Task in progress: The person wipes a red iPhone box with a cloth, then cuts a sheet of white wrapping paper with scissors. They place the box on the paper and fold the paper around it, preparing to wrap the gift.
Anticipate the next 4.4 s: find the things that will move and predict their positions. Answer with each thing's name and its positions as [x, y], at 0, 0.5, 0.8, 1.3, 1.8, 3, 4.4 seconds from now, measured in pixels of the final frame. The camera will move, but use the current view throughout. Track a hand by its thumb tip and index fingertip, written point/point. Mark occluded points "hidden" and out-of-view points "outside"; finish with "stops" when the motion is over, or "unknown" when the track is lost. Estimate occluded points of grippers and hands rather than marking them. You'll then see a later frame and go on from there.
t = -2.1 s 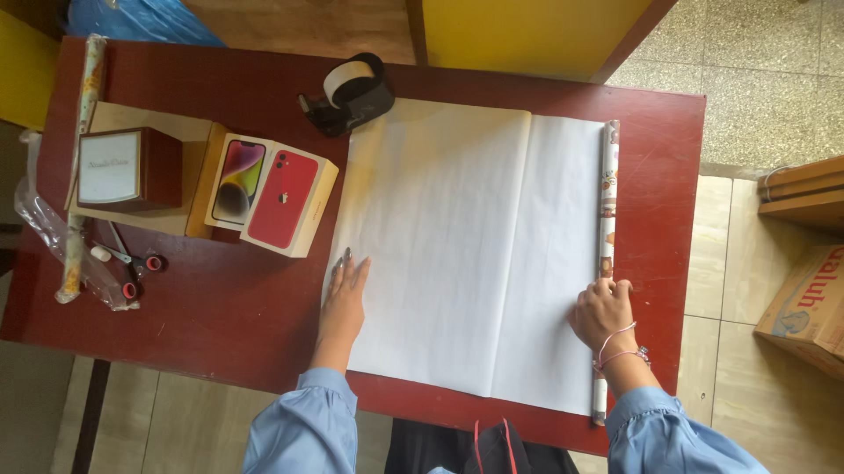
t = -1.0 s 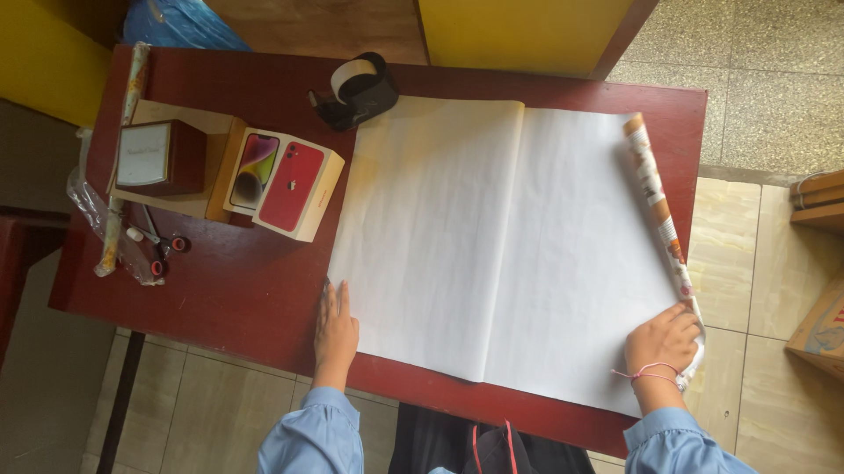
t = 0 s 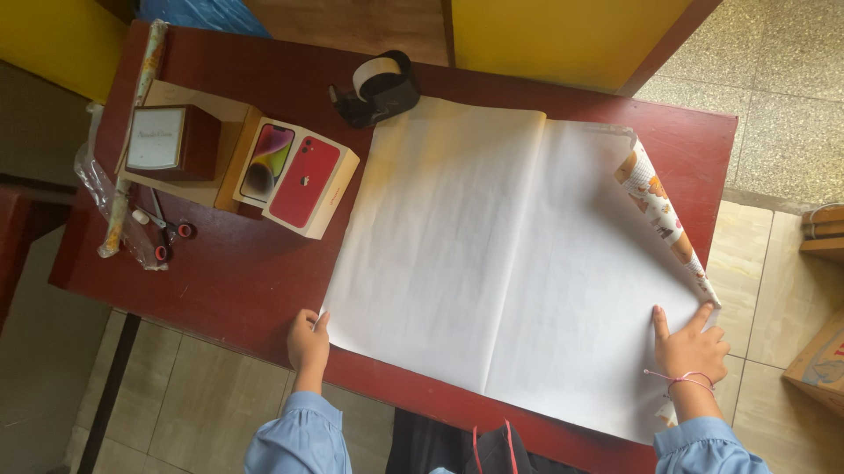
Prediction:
white wrapping paper with bear print: [514, 263] [515, 259] [503, 258] [462, 238] [434, 225] [398, 192] [398, 192]
left hand: [327, 315]/[318, 322] [327, 319]/[308, 308] [363, 312]/[361, 296] [328, 294]/[323, 277] [221, 249]/[212, 236] [204, 172]/[126, 147] [79, 232]/[25, 216]
right hand: [653, 310]/[713, 305] [655, 307]/[692, 306] [618, 306]/[620, 289] [550, 296]/[557, 284] [479, 269]/[487, 260] [275, 214]/[285, 160] [164, 179]/[161, 132]

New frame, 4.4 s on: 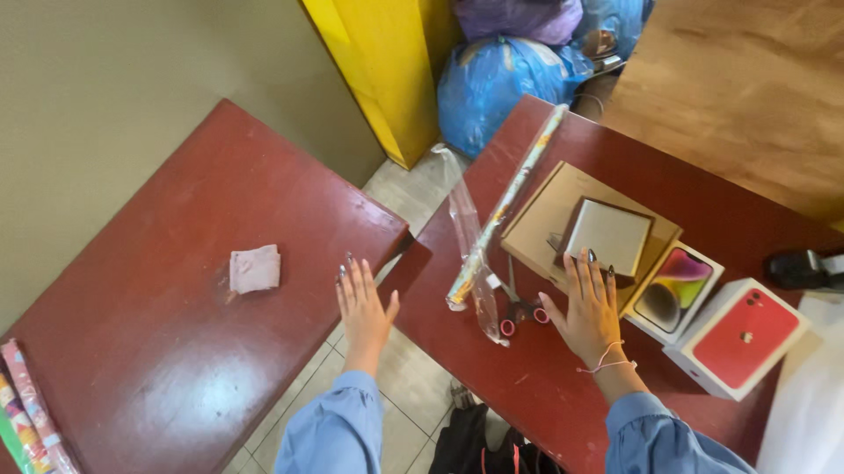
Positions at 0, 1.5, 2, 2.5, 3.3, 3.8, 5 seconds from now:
red iPhone box: [741, 338] [741, 338] [722, 367] [702, 448] [695, 445] [692, 451] [672, 435]
small pinkish cloth: [255, 269] [506, 236] [638, 314] [737, 394] [691, 388] [726, 405] [727, 459]
left hand: [395, 291]/[362, 260] [508, 247]/[477, 222] [604, 311]/[594, 294] [678, 388]/[690, 367] [650, 412]/[674, 391] [667, 429]/[706, 425] [654, 466]/outside
right hand: [543, 297]/[570, 254] [628, 345]/[686, 327] [655, 386]/[747, 414] outside/[728, 435] outside/[734, 446] outside/[743, 466] outside

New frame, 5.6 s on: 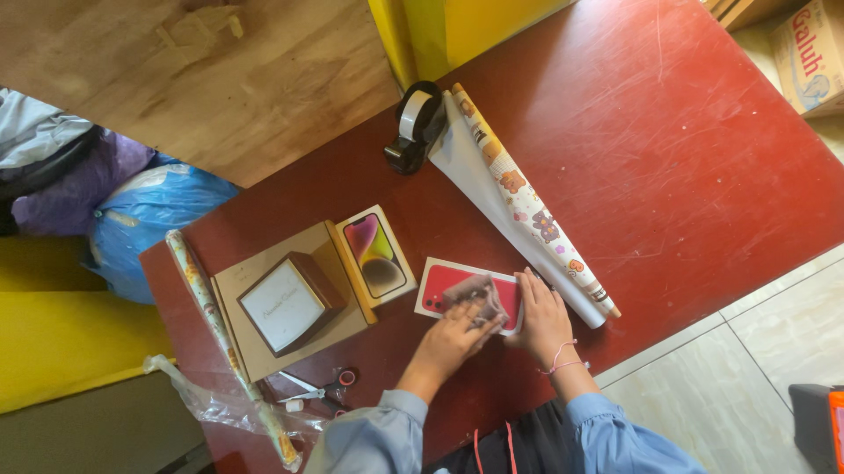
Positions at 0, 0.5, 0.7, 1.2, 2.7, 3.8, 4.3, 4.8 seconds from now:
red iPhone box: [468, 296] [468, 300] [471, 299] [472, 296] [488, 325] [457, 314] [499, 320] [515, 328]
small pinkish cloth: [475, 299] [485, 306] [431, 266] [425, 281] [438, 301] [398, 302] [460, 312] [467, 312]
left hand: [485, 332]/[499, 312] [494, 342]/[511, 323] [452, 297]/[461, 271] [437, 306]/[444, 281] [448, 321]/[449, 294] [391, 305]/[398, 290] [498, 347]/[498, 318] [465, 321]/[468, 294]
right hand: [510, 341]/[518, 273] [504, 337]/[519, 272] [508, 338]/[520, 274] [508, 342]/[522, 275] [514, 340]/[531, 303] [475, 349]/[483, 299] [496, 351]/[520, 279] [503, 354]/[523, 302]

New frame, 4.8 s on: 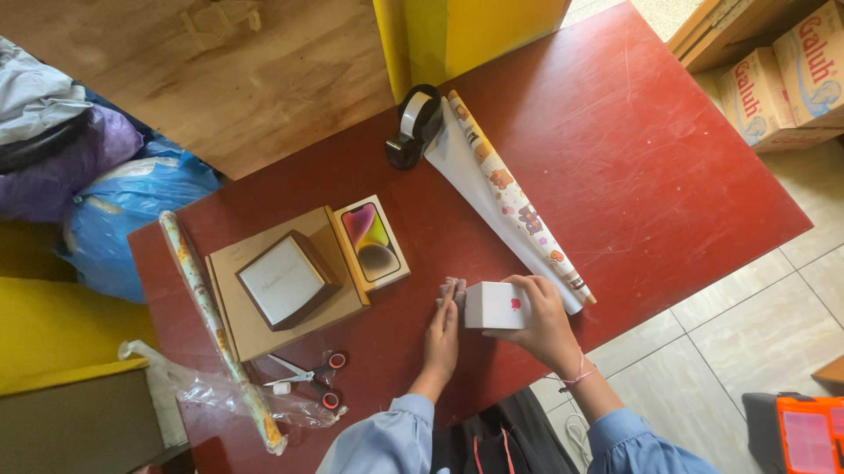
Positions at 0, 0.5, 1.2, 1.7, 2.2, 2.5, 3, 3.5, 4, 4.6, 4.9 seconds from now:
white wrapping paper with bear print: [506, 200] [506, 200] [506, 200] [499, 188] [495, 211] [513, 221] [527, 213] [546, 209] [575, 196] [575, 197] [591, 190]
red iPhone box: [498, 305] [490, 295] [474, 307] [443, 271] [436, 259] [433, 267] stops
small pinkish cloth: [454, 292] [466, 275] [390, 334] stops
left hand: [451, 302]/[454, 280] [474, 308]/[477, 277] [452, 326]/[441, 298] [423, 275]/[430, 294] [420, 265]/[400, 279] [503, 265]/[492, 261] [526, 256]/[517, 263] [512, 275]/[496, 275] [503, 288]/[472, 303] [558, 250]/[548, 228] [635, 239]/[628, 207]
right hand: [487, 329]/[505, 280] [495, 320]/[522, 273] [479, 297]/[483, 257] [512, 251]/[521, 224] [551, 256]/[548, 232] [577, 229]/[577, 208] [591, 209]/[603, 214] [658, 180]/[666, 189] [708, 149]/[716, 158] [731, 148]/[739, 146] [738, 143]/[747, 134]

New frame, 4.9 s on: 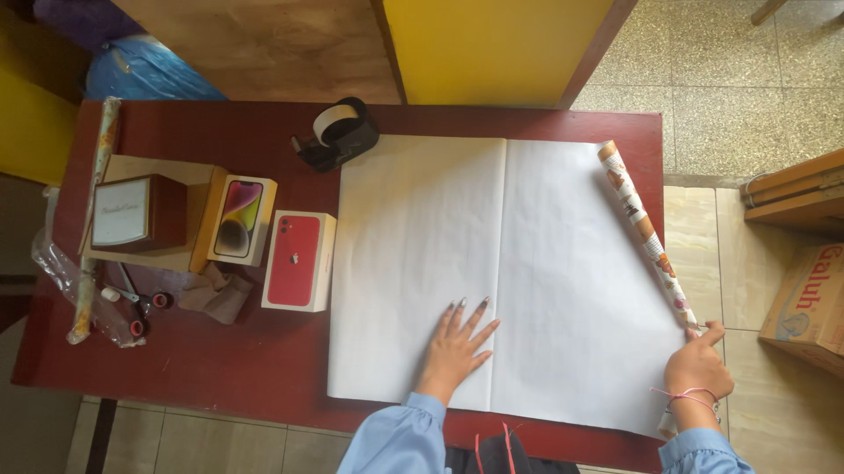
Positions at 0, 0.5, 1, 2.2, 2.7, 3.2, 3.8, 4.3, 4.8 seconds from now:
white wrapping paper with bear print: [501, 279] [506, 277] [490, 271] [504, 277] [484, 277] [475, 287] [506, 254] stops
red iPhone box: [298, 261] [298, 261] [298, 261] [317, 245] [554, 261] [607, 268] [656, 235] stops
left hand: [493, 352]/[503, 318] [511, 367]/[521, 329] [458, 350]/[455, 314] [338, 281]/[278, 252] [567, 311]/[510, 251] [647, 322]/[591, 268] [427, 294]/[415, 266] [301, 293]/[268, 268] [215, 326]/[195, 315]
right hand: [692, 333]/[711, 330] [635, 317]/[645, 284] [553, 324]/[567, 288] [565, 326]/[601, 296] [598, 337]/[645, 301] [632, 333]/[659, 301] [631, 298]/[651, 277] [466, 265]/[476, 224] [398, 268]/[408, 229]

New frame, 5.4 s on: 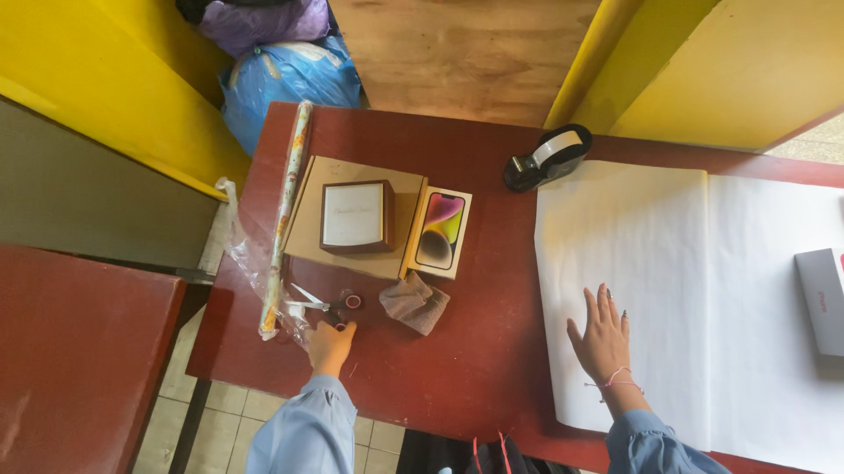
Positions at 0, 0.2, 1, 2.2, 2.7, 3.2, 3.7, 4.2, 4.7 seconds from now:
white wrapping paper with bear print: [692, 309] [692, 309] [692, 309] [692, 309] [706, 336] [710, 336] [704, 333] [704, 330] [712, 330]
black and red scissors: [327, 307] [334, 301] [329, 310] [725, 446] outside outside outside outside outside
clear plastic wrapper: [257, 270] [244, 293] stops
left hand: [352, 329]/[323, 326] [358, 320]/[328, 310] [339, 308]/[335, 315] [633, 385]/[628, 390] [680, 456]/[694, 423] outside/[676, 443] [670, 472]/[701, 463] [660, 466]/[710, 473] [659, 465]/[713, 471]
right hand: [569, 321]/[588, 289] [570, 326]/[588, 295] [567, 330]/[583, 302] [629, 426]/[647, 393] outside/[753, 463] outside outside outside outside

